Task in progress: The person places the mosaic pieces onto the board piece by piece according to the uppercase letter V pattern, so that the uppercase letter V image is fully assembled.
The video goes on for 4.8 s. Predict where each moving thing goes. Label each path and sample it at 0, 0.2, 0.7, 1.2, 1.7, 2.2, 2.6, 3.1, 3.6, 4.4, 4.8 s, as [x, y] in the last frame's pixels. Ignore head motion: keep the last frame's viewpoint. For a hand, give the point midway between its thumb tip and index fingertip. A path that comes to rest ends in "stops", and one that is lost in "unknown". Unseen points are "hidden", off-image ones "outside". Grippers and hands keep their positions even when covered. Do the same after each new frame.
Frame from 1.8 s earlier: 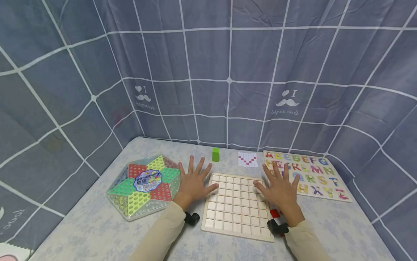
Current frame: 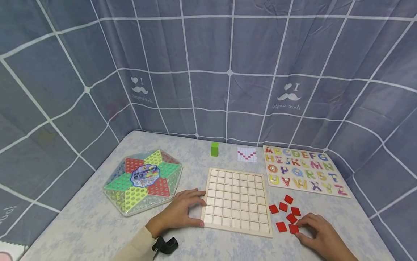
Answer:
red square mosaic tile: [294, 229] [294, 224] [267, 192] [221, 179] [212, 186] stops
right hand: [292, 234] [293, 227] [268, 196] [222, 181] [213, 187] [213, 188] [214, 190] [211, 187] [212, 186] [263, 179] [286, 199]

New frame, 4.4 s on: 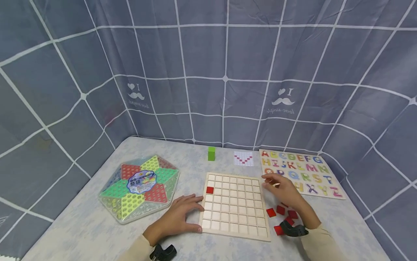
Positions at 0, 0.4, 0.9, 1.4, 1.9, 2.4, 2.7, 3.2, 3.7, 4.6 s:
red square mosaic tile: [285, 204] [285, 204] [285, 201] [285, 201] [275, 193] [219, 196] [217, 199] stops
right hand: [260, 182] [283, 202] [284, 204] [284, 204] [274, 196] [219, 199] stops

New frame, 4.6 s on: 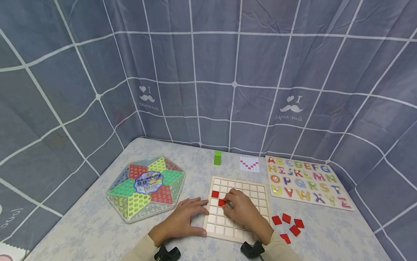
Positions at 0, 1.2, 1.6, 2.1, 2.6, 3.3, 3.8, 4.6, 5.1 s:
red square mosaic tile: [298, 223] [298, 223] [298, 223] [298, 223] [300, 224] [296, 215] [246, 201] [230, 212] [230, 213]
right hand: [221, 205] [220, 204] [255, 205] [300, 224] [299, 227] [293, 218] [245, 203] [229, 214] [229, 214]

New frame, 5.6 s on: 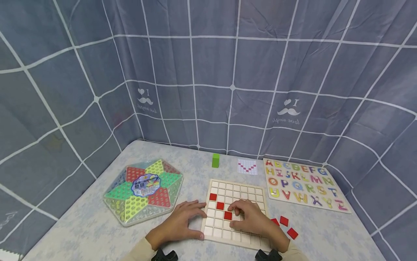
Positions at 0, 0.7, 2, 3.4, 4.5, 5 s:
red square mosaic tile: [293, 233] [292, 233] [293, 231] [239, 225] stops
right hand: [227, 218] [287, 227] [292, 236] [239, 229] stops

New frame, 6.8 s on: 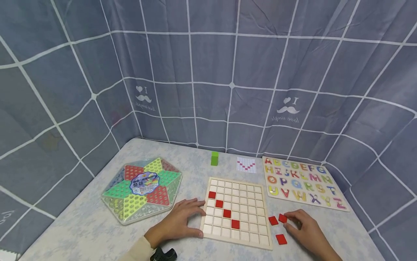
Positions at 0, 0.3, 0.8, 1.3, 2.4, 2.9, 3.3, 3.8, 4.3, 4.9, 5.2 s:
red square mosaic tile: [283, 218] [283, 218] [282, 215] [252, 210] [244, 217] stops
right hand: [281, 221] [282, 221] [281, 218] [252, 212] [244, 219] [243, 220] [244, 220] [259, 208] [271, 222] [272, 221] [268, 215]

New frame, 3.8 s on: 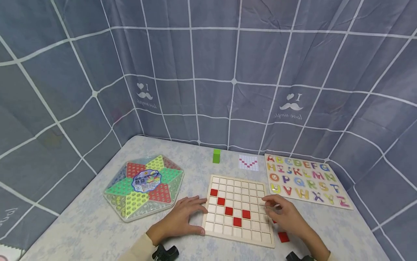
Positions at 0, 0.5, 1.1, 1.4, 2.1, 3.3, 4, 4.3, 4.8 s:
red square mosaic tile: [274, 220] [274, 220] [276, 217] [272, 211] [255, 207] stops
right hand: [262, 206] [273, 220] [274, 219] [270, 213] [253, 208] [253, 210] [274, 217] [282, 231] [281, 239]

